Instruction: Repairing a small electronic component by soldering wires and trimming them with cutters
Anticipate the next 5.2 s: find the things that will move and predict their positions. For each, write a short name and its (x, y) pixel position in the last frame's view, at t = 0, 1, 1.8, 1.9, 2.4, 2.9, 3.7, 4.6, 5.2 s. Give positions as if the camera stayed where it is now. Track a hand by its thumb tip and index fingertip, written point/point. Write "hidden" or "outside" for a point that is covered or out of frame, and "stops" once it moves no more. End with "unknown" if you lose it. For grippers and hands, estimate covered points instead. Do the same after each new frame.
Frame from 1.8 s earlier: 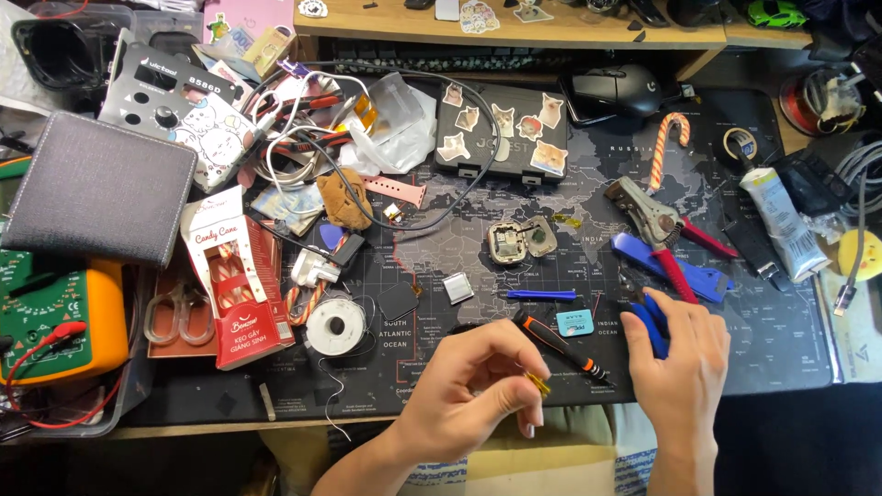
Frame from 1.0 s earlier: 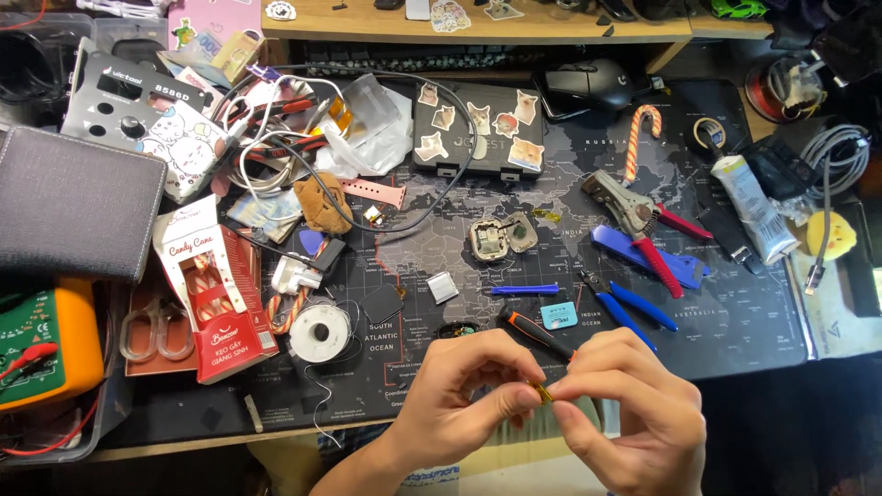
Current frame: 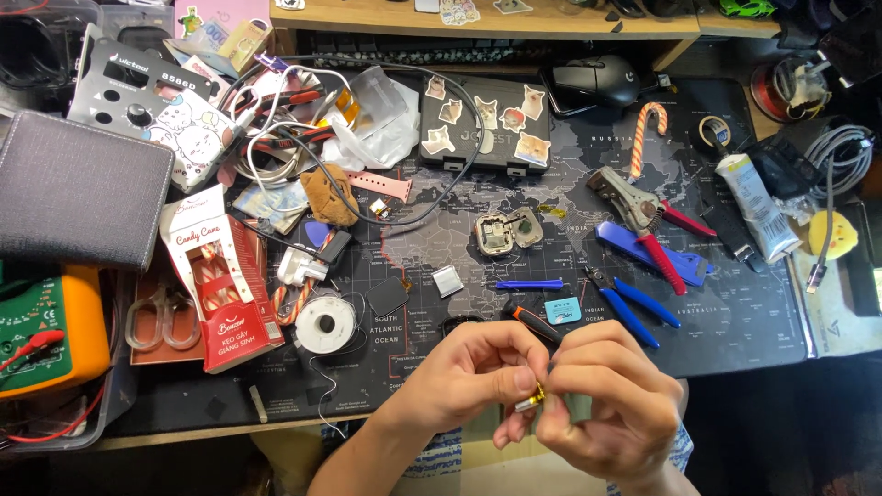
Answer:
small silver battery with yellow tape: (531, 400) (501, 371) (485, 337) (485, 341) (517, 320) (517, 326) (522, 329) (527, 347) (523, 358)
left hand: (534, 379)/(542, 377) (505, 351)/(539, 337) (497, 332)/(512, 298) (497, 330)/(510, 303) (508, 327)/(502, 321) (509, 329)/(500, 326) (509, 331)/(510, 319) (514, 344)/(522, 320) (503, 347)/(517, 340)
right hand: (549, 381)/(546, 382) (577, 274)/(583, 289) (503, 311)/(485, 298) (497, 319)/(484, 310) (526, 305)/(536, 313) (527, 313)/(535, 321) (537, 329)/(533, 320) (533, 355)/(547, 363) (533, 363)/(536, 367)

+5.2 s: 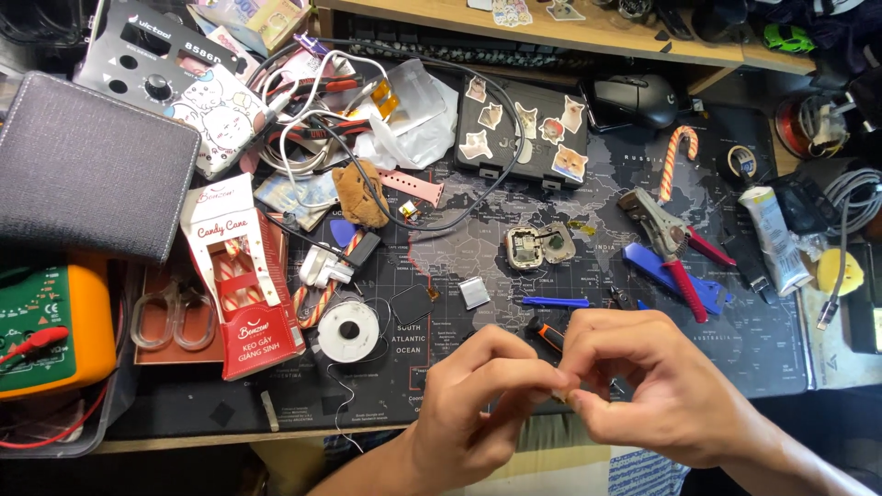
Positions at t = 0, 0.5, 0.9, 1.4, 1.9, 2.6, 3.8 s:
small silver battery with yellow tape: (560, 394) (558, 390) (555, 397) (550, 403) (547, 390) (558, 385) (533, 368)
left hand: (539, 381)/(562, 379) (531, 402)/(558, 403) (524, 402)/(552, 414) (510, 412)/(545, 420) (510, 397)/(539, 400) (547, 404)/(563, 399) (526, 373)/(518, 354)
right hand: (566, 398)/(570, 403) (585, 402)/(588, 413) (587, 384)/(588, 395) (604, 396)/(597, 383) (575, 404)/(580, 393) (577, 393)/(578, 394) (591, 281)/(585, 282)

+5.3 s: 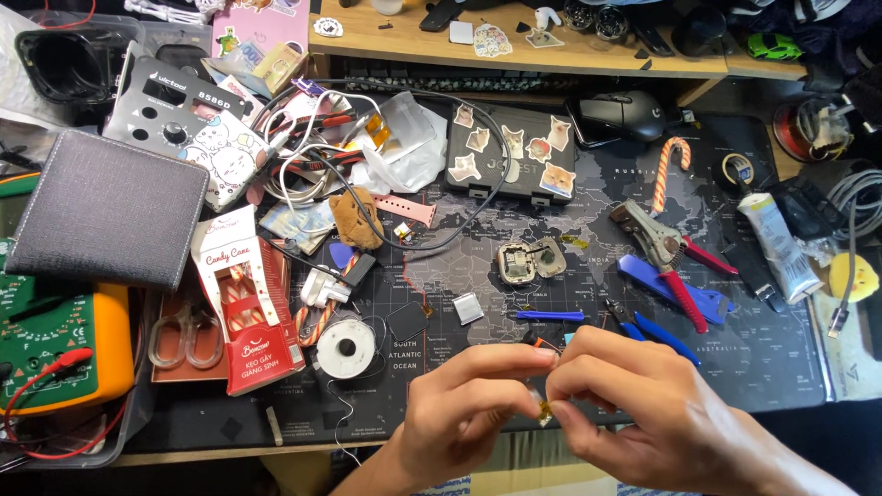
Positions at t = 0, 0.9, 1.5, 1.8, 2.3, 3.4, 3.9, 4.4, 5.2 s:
small silver battery with yellow tape: (542, 406) (540, 417) (547, 404) (550, 398) (555, 387) (528, 371) (538, 373) (533, 363) (537, 372)
left hand: (509, 407)/(534, 405) (514, 407)/(540, 429) (532, 459)/(558, 434) (549, 454)/(553, 446) (545, 442)/(531, 400) (518, 389)/(521, 387) (528, 391)/(536, 387) (524, 383)/(526, 382) (518, 383)/(516, 386)
right hand: (551, 396)/(559, 405) (576, 438)/(547, 411) (577, 440)/(563, 432) (575, 447)/(570, 445) (570, 407)/(576, 398) (541, 409)/(544, 379) (548, 397)/(553, 378) (543, 377)/(547, 374) (585, 316)/(587, 313)

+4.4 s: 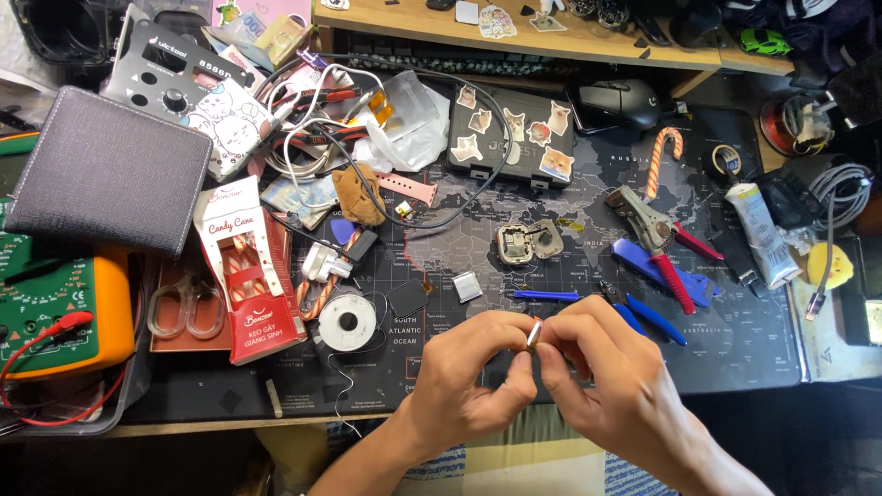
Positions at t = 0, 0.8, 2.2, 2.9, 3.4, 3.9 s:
small silver battery with yellow tape: (533, 335) (538, 341) (553, 339) (551, 346) (553, 346) (567, 345)
left hand: (525, 352)/(528, 351) (520, 352)/(517, 356) (538, 342)/(544, 329) (553, 359)/(547, 350) (545, 355)/(543, 351) (554, 340)/(554, 335)
right hand: (543, 348)/(546, 346) (581, 294)/(584, 291) (552, 348)/(559, 342) (552, 362)/(558, 353) (561, 357)/(568, 352) (585, 344)/(582, 347)

